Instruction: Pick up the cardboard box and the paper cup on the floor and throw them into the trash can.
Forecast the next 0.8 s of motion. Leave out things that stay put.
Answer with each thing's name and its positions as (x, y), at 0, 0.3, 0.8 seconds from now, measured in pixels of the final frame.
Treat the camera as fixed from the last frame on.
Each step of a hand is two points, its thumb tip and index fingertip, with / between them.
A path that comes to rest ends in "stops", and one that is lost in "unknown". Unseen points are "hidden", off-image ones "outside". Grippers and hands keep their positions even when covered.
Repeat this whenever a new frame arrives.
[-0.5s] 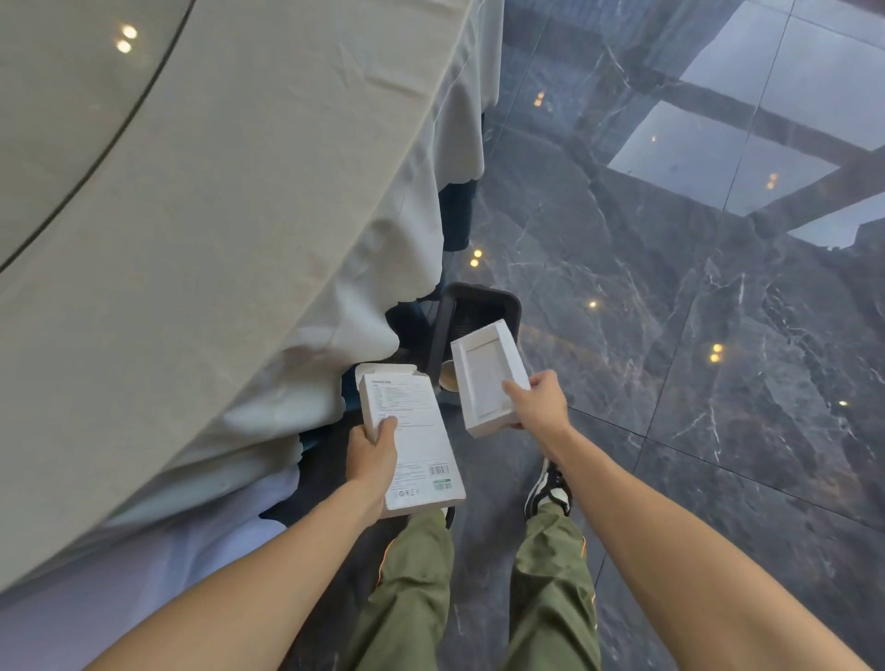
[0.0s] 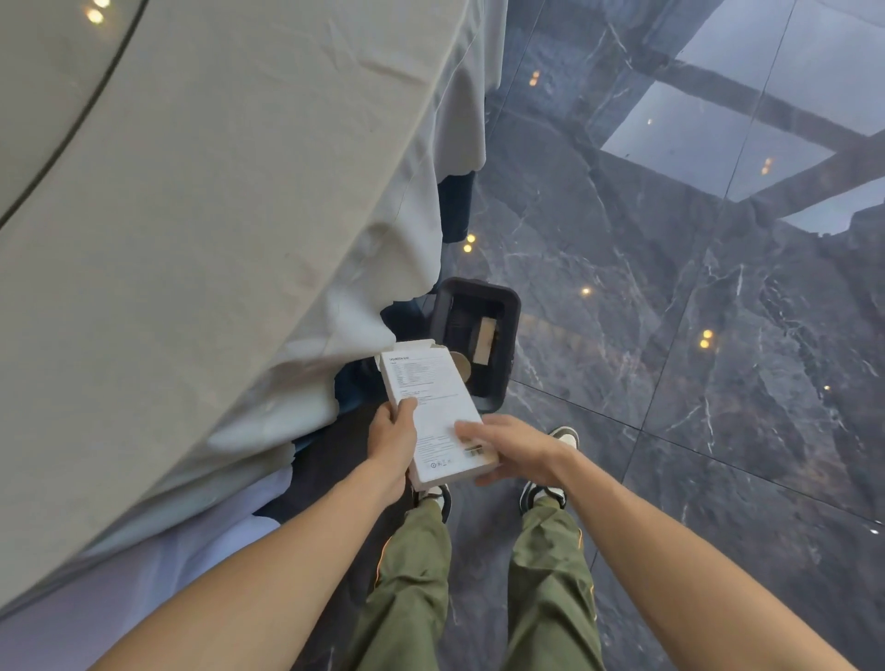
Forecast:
white printed cardboard box: (436, 412) (476, 380) (473, 350)
left hand: (412, 403)/(414, 405) (435, 393)/(425, 395) (438, 406)/(436, 402)
right hand: (458, 430)/(454, 441) (487, 398)/(497, 404) (482, 378)/(492, 388)

